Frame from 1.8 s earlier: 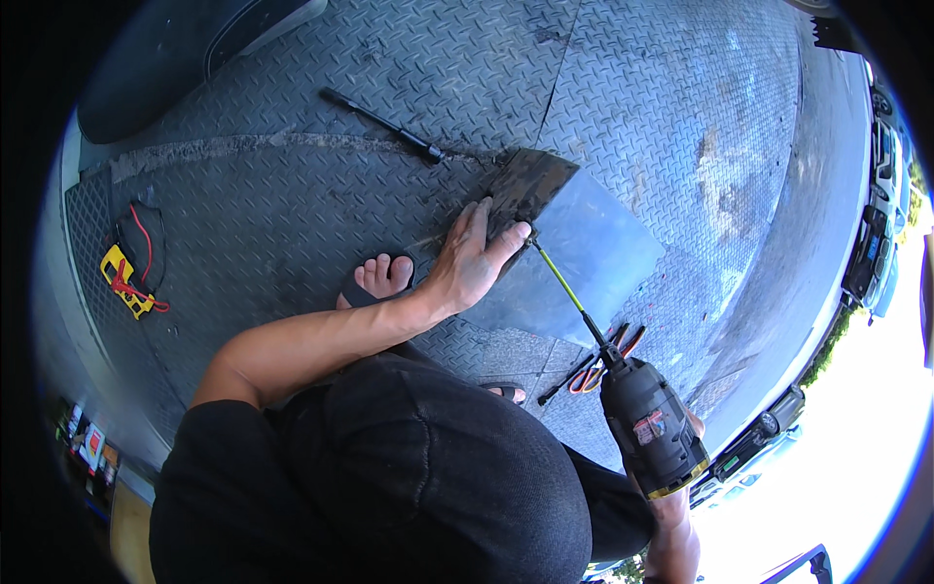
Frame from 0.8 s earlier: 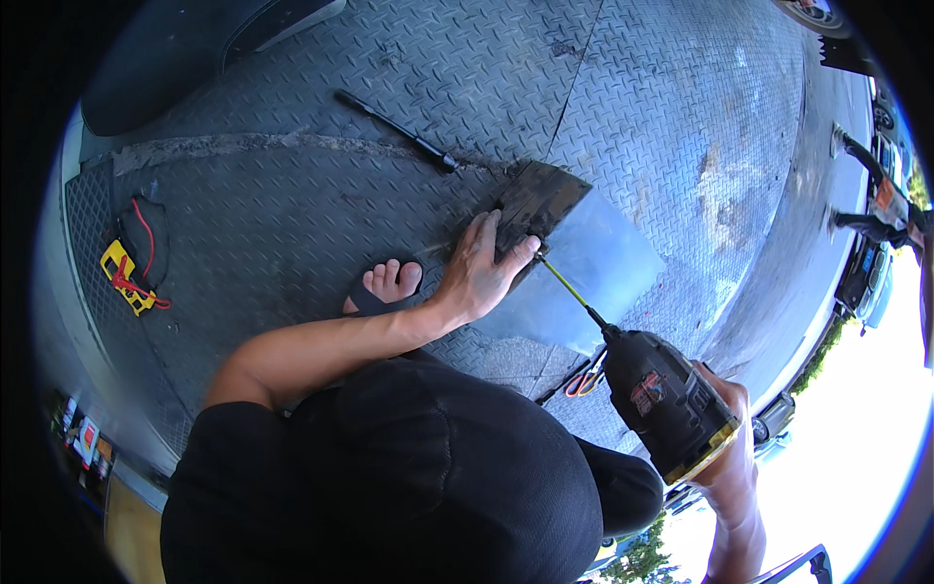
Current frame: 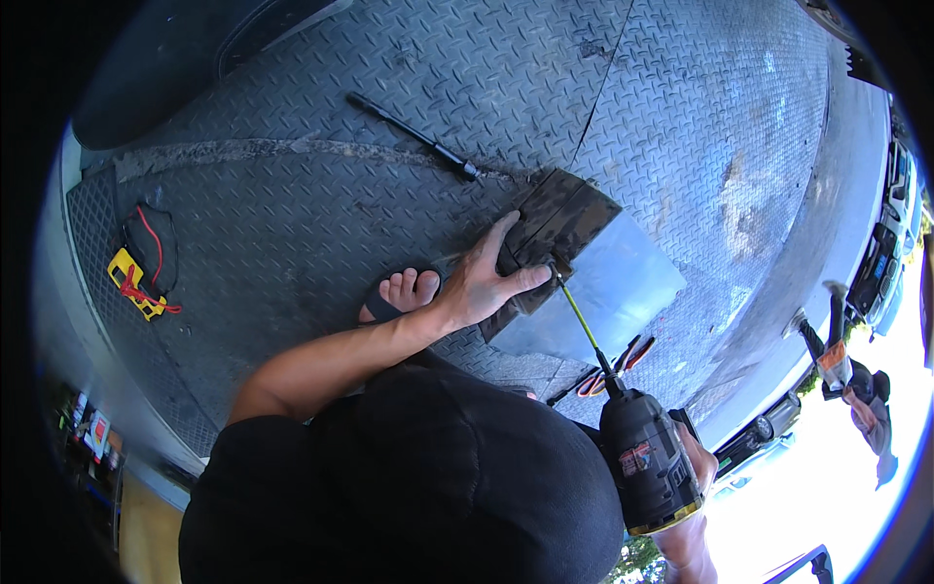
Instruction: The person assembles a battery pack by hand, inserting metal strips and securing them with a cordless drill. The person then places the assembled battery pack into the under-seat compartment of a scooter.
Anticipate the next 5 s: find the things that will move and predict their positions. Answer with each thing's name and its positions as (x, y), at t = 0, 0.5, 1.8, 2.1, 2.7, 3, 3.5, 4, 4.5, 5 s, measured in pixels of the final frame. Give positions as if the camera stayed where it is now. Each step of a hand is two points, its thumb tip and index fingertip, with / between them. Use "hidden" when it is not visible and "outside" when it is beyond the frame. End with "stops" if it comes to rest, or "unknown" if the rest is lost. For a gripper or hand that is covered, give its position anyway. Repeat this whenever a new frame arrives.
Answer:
cordless drill with yellow-green bit: (648, 458) (643, 459) (647, 465) (646, 464) (676, 471) (675, 451) (669, 459) (685, 470) (693, 472) (670, 458)
left hand: (543, 280)/(508, 217) (550, 275)/(512, 216) (561, 296)/(516, 213) (559, 302)/(522, 212) (555, 285)/(564, 273) (553, 282)/(549, 240) (542, 288)/(506, 226) (544, 292)/(498, 223) (540, 303)/(499, 221) (538, 305)/(501, 220)
right hand: (627, 462)/(648, 432) (630, 470)/(656, 434) (614, 484)/(649, 444) (615, 478)/(650, 440) (629, 493)/(652, 463) (633, 480)/(644, 455) (622, 474)/(624, 448) (633, 492)/(634, 463) (631, 495)/(635, 465) (623, 482)/(630, 452)

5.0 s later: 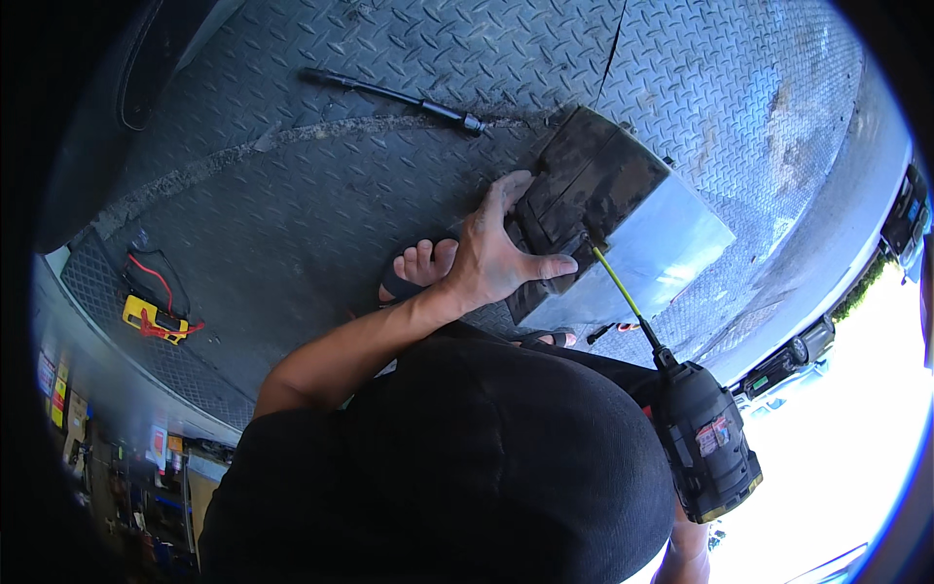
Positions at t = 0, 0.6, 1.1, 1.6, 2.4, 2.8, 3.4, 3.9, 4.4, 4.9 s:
grey plastic battery case with handle: (616, 219) (610, 220) (615, 222) (628, 251) (702, 285) (702, 285) (702, 285) (704, 280) (709, 216) (723, 255)
cordless drill with yellow-green bit: (705, 439) (713, 428) (692, 417) (712, 399) (700, 334) (704, 334) (701, 333) (702, 340) (700, 347) (679, 345)
left hand: (571, 270)/(519, 169) (574, 228)/(537, 180) (568, 242)/(540, 176) (621, 298)/(570, 207) (664, 330)/(680, 293) (511, 204)/(508, 187) (537, 253)/(533, 239) (654, 354)/(728, 311) (661, 277)/(762, 230) (674, 325)/(763, 275)
right hand: (657, 458)/(666, 432) (655, 444)/(667, 418) (661, 433)/(683, 404) (670, 399)/(684, 379) (698, 328)/(691, 308) (707, 331)/(699, 305) (706, 332)/(699, 305) (702, 332)/(692, 306) (697, 340)/(689, 314) (681, 339)/(672, 324)

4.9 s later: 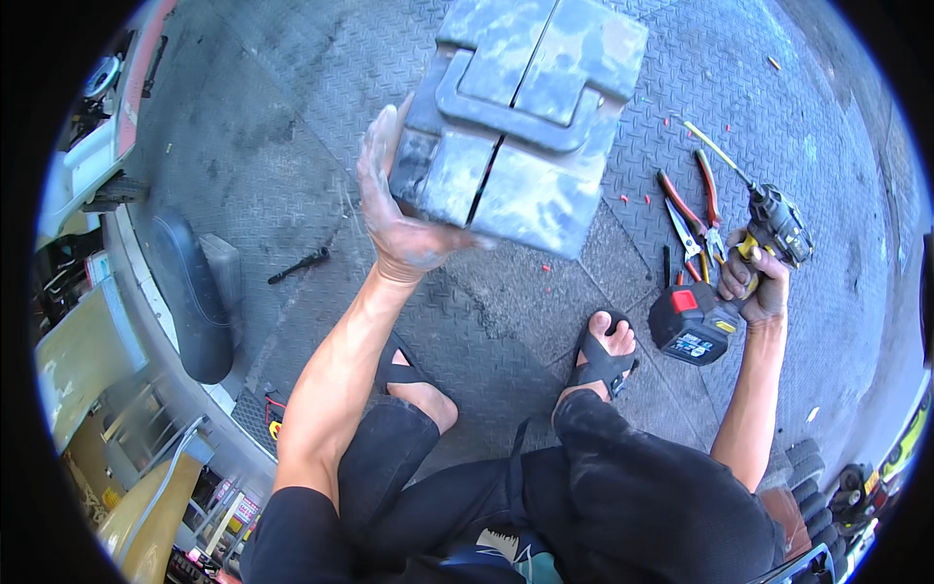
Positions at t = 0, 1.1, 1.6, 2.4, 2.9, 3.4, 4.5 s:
grey plastic battery case with handle: (518, 114) (610, 31) (569, 64) (593, 92) (594, 99) (578, 97) (553, 108)
cordless drill with yellow-green bit: (750, 260) (715, 304) stops
long black socket extension: (299, 266) (299, 266) (299, 266) (308, 262) (320, 280) (326, 273) (327, 306)
left hand: (515, 247)/(388, 107) outside (656, 156)/(554, 64) (314, 270)/(310, 244) (328, 305)/(316, 292) (328, 291)/(322, 287) (535, 149)/(563, 76)
right hand: (752, 249)/(730, 242) outside (679, 132)/(691, 72) (644, 201)/(676, 130) (630, 222)/(670, 150) (612, 243)/(644, 158) (644, 250)/(651, 226)

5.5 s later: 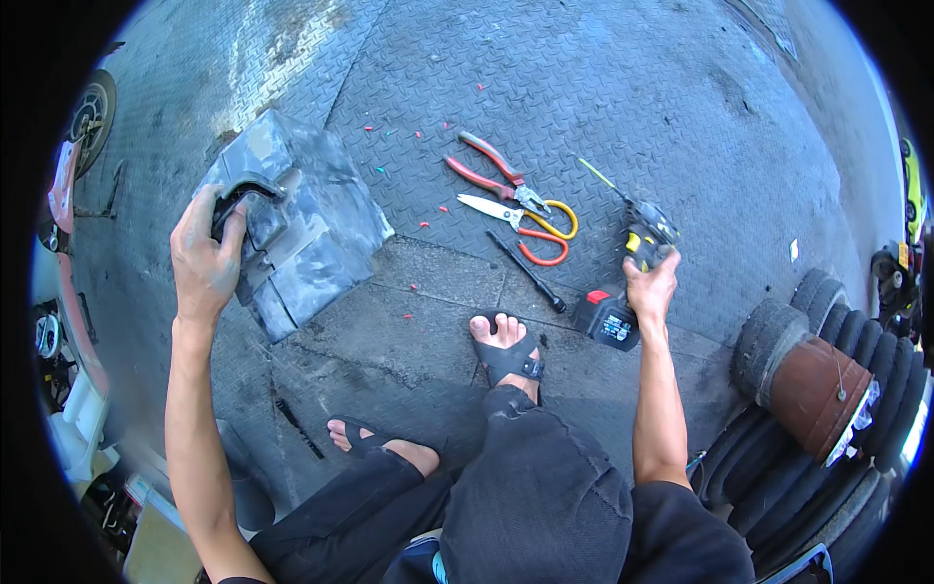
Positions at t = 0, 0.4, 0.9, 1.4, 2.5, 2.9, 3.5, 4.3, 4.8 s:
grey plastic battery case with handle: (295, 222) (303, 223) (298, 219) (299, 224) (287, 225) (374, 266) (435, 333) (178, 314) (192, 307)
cordless drill with yellow-green bit: (638, 255) (655, 280) stops
red-handled pliers: (499, 174) (499, 174) (607, 242) (616, 251) stops
left hand: (240, 204)/(228, 193) (233, 194)/(223, 181) (231, 202)/(222, 186) (233, 199)/(222, 182) (315, 304)/(383, 294) (326, 298)/(369, 283) (369, 349)/(439, 360) (166, 343)/(199, 316) (279, 428)/(280, 414)
right hand: (627, 257)/(662, 244) (535, 242)/(558, 185) (592, 275)/(610, 259) (587, 289)/(601, 278) (286, 250)/(297, 229) (334, 348)/(355, 339) (387, 379)/(418, 382) (164, 307)/(176, 287) (161, 269)/(171, 255)

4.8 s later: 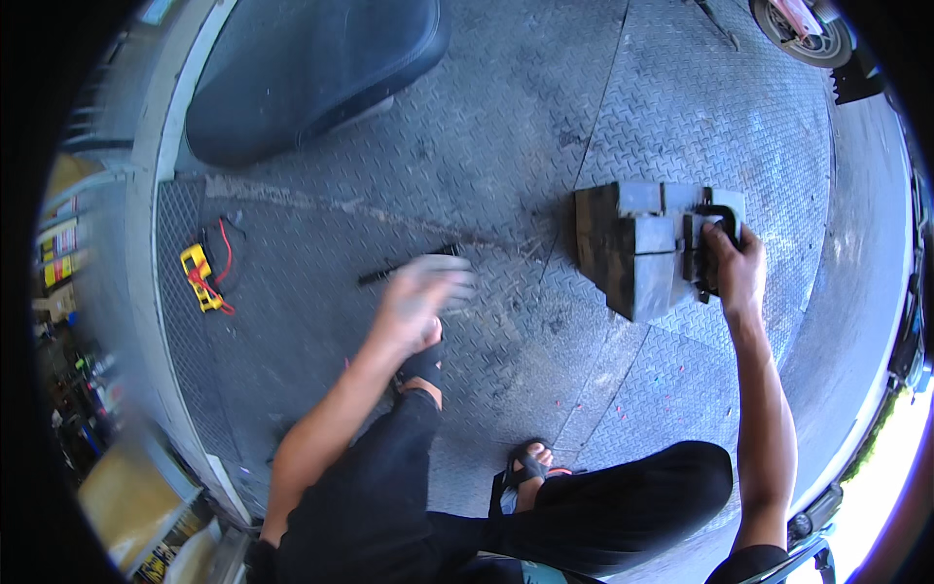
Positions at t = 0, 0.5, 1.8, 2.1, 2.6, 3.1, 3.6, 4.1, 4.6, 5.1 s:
grey plastic battery case with handle: (657, 248) (646, 237) (668, 237) (654, 226) (676, 282) stops
left hand: (451, 278)/(461, 270) (315, 419)/(323, 411) (514, 327)/(506, 265) (571, 246)/(602, 149) (628, 366)/(629, 310) (629, 377)/(632, 376) (672, 263)/(678, 252) (658, 243)/(664, 233) (635, 217)/(645, 208) (643, 222)/(647, 202)
right hand: (707, 229)/(705, 237) (721, 208)/(717, 216) (530, 378)/(537, 369) (637, 385)/(640, 383) (658, 413)/(667, 415) (628, 395)/(638, 390) (681, 408)/(682, 402) (590, 457)/(593, 453) (529, 496)/(534, 492) (537, 513)/(535, 512)

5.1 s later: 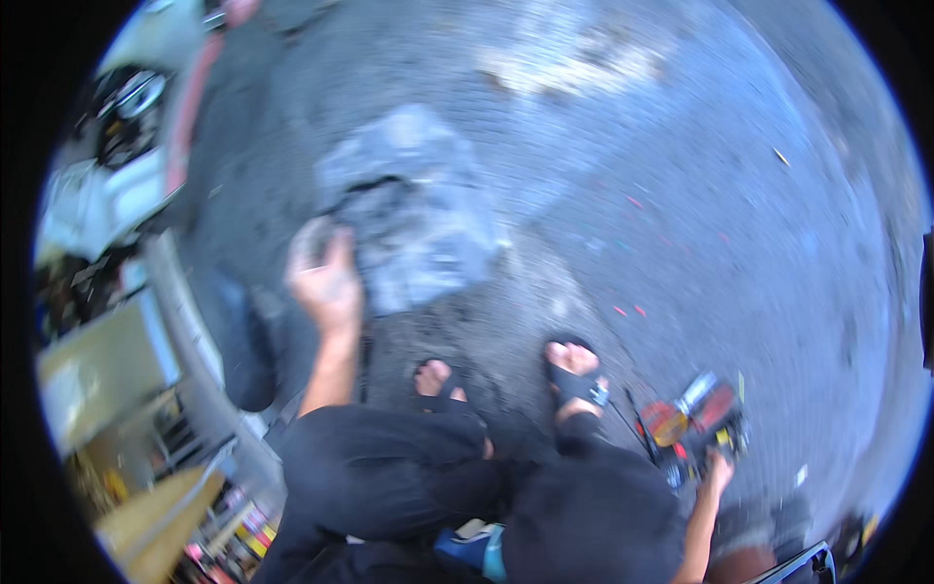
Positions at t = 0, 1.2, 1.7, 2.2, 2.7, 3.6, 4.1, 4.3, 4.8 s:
cordless drill with yellow-green bit: (718, 445) (632, 222) (646, 204) (641, 191) (648, 187) (649, 169) (646, 167) stops
left hand: (342, 232)/(327, 222) (365, 221)/(362, 219) (363, 228)/(360, 224) (364, 232)/(360, 226) (365, 232)/(359, 225) (364, 226)/(359, 222) (372, 224)/(363, 221) stops
right hand: (707, 449)/(710, 447) (624, 234)/(622, 213) (633, 214)/(630, 203) (629, 206)/(627, 191) (638, 202)/(634, 189) (637, 177)/(642, 172) stops

